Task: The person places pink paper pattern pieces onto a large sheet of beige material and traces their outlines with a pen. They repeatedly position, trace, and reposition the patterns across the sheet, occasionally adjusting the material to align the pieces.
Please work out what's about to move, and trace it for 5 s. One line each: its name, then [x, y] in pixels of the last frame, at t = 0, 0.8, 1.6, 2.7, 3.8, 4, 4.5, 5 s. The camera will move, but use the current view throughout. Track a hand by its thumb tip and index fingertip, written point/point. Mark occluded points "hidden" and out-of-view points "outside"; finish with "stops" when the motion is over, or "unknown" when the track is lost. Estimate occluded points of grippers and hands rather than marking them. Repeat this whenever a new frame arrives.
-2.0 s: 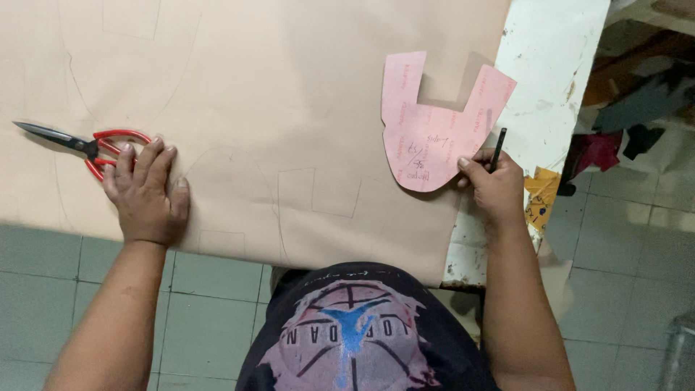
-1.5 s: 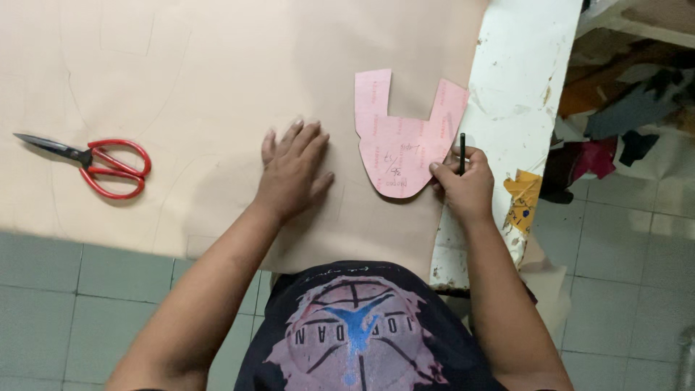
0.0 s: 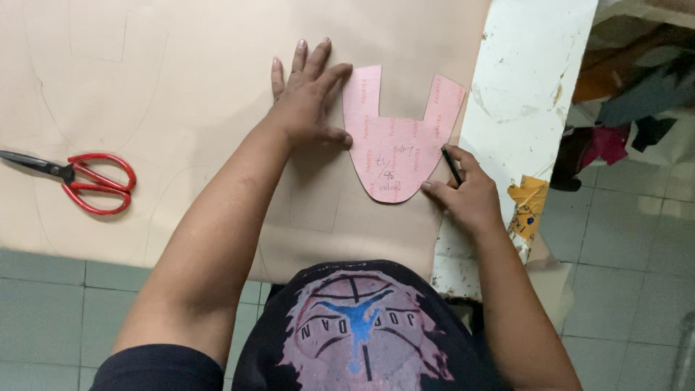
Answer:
black pen: [452, 166] [442, 172] [441, 173] [438, 174] [432, 177] [428, 178] [430, 177] [445, 169]
left hand: [346, 152]/[346, 69] [355, 100]/[348, 73] [354, 92]/[348, 58] [356, 108]/[354, 65] [372, 197]/[387, 168] [348, 160]/[343, 126] [343, 153]/[340, 120] [315, 176]/[317, 147]
right hand: [424, 185]/[447, 150] [414, 188]/[449, 149] [414, 186]/[448, 147] [410, 189]/[447, 147] [407, 189]/[444, 146] [408, 192]/[445, 148] [405, 192]/[444, 149] [421, 178]/[448, 146]

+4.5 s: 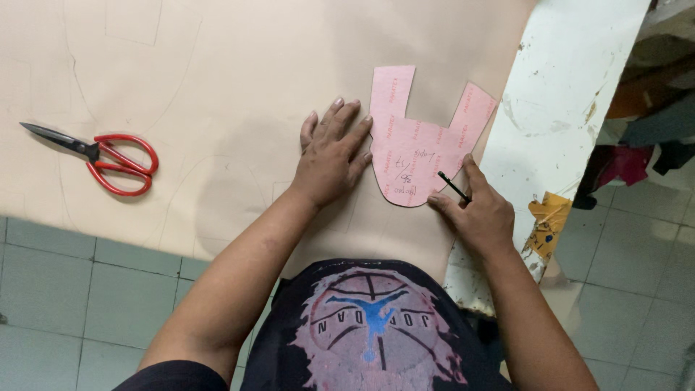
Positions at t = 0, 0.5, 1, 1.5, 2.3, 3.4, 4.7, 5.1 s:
pink paper pattern piece: [420, 144] [419, 144] [419, 146] [432, 133] [379, 166] [375, 173] stops
black pen: [454, 187] [470, 180] [493, 108] [595, 158] [441, 212] [437, 208] stops
left hand: [368, 155]/[368, 121] [338, 176]/[343, 147] [326, 260]/[325, 226] [331, 273]/[334, 244] [315, 226]/[310, 204] [311, 227]/[305, 215] stops
right hand: [427, 200]/[470, 159] [444, 187]/[474, 156] [459, 146]/[500, 101] [545, 149]/[555, 153] [417, 227]/[429, 211] [412, 228]/[430, 212] [412, 228]/[429, 216] [412, 228]/[427, 219]

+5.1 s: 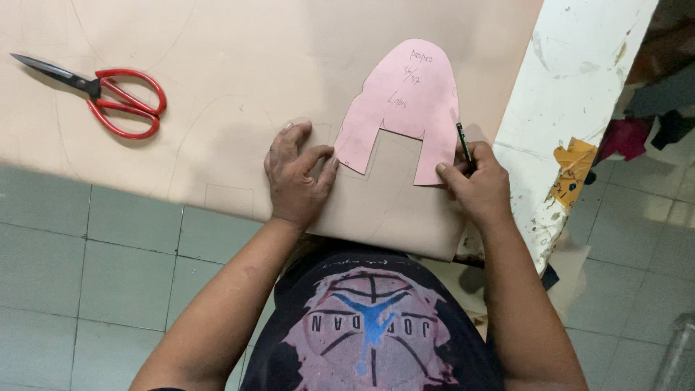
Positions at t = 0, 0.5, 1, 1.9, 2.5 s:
black pen: [464, 146] [462, 147] [462, 147] [438, 103] [321, 125]
left hand: [335, 163]/[330, 155] [335, 162]/[330, 155] [335, 162]/[331, 154] [416, 178]/[416, 142] [413, 173]/[418, 142]
right hand: [441, 167]/[456, 158] [441, 168]/[456, 162] [440, 167]/[455, 163] [413, 119]/[408, 118] [312, 135]/[322, 132]

